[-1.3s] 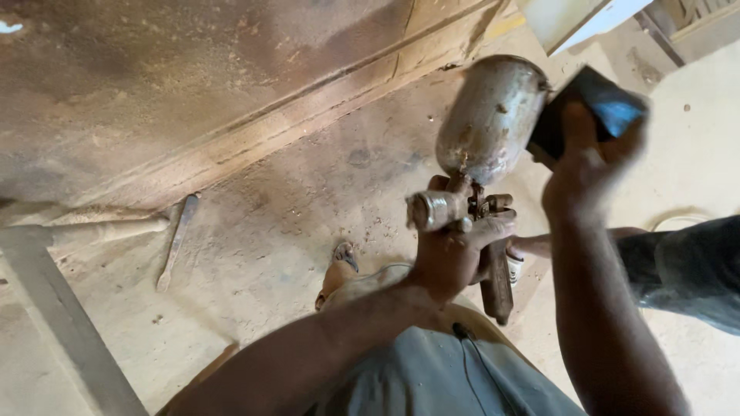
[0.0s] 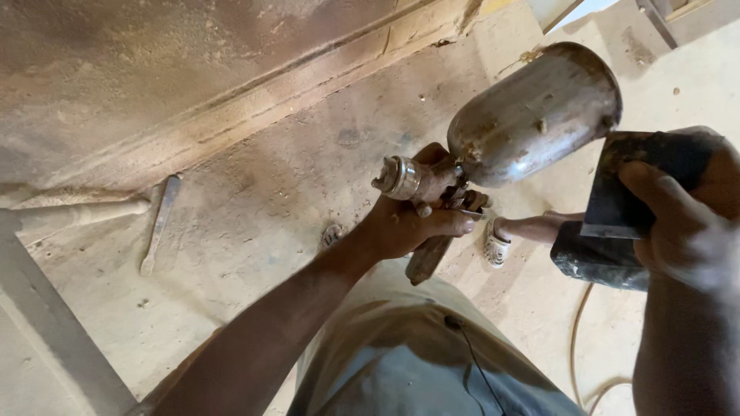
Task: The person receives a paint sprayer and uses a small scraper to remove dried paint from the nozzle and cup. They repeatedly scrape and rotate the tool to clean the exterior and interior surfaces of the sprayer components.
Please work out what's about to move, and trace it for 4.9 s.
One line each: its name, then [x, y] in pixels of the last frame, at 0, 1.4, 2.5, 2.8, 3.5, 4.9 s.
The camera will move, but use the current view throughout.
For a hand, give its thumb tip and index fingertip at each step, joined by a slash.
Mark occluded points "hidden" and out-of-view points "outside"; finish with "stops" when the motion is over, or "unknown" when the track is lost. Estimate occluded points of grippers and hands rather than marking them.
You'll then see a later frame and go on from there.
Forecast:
metal paint spray gun with cup: [486, 156] [420, 111] [483, 74] [559, 18] [481, 50] [575, 160]
small dark flat scraper: [639, 185] [439, 156] [470, 105] [506, 86] [562, 56] hidden
left hand: [472, 225]/[473, 173] [397, 151]/[382, 122] [458, 77]/[465, 67] [541, 25]/[563, 7] [462, 71]/[454, 49] [576, 128]/[587, 152]
right hand: [637, 172]/[639, 166] [432, 158]/[443, 151] [485, 116]/[479, 101] [553, 72]/[541, 45] [566, 41]/[560, 41] [506, 181]/[511, 175]

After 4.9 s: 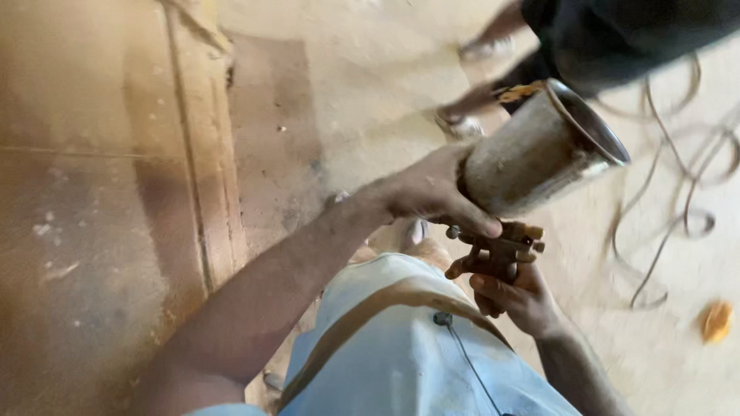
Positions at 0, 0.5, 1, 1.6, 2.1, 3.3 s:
metal paint spray gun with cup: [516, 191] [738, 392] outside outside outside outside
left hand: [498, 233]/[513, 165] outside outside outside outside outside
right hand: [483, 277]/[472, 247] [619, 387]/[618, 374] outside outside outside outside

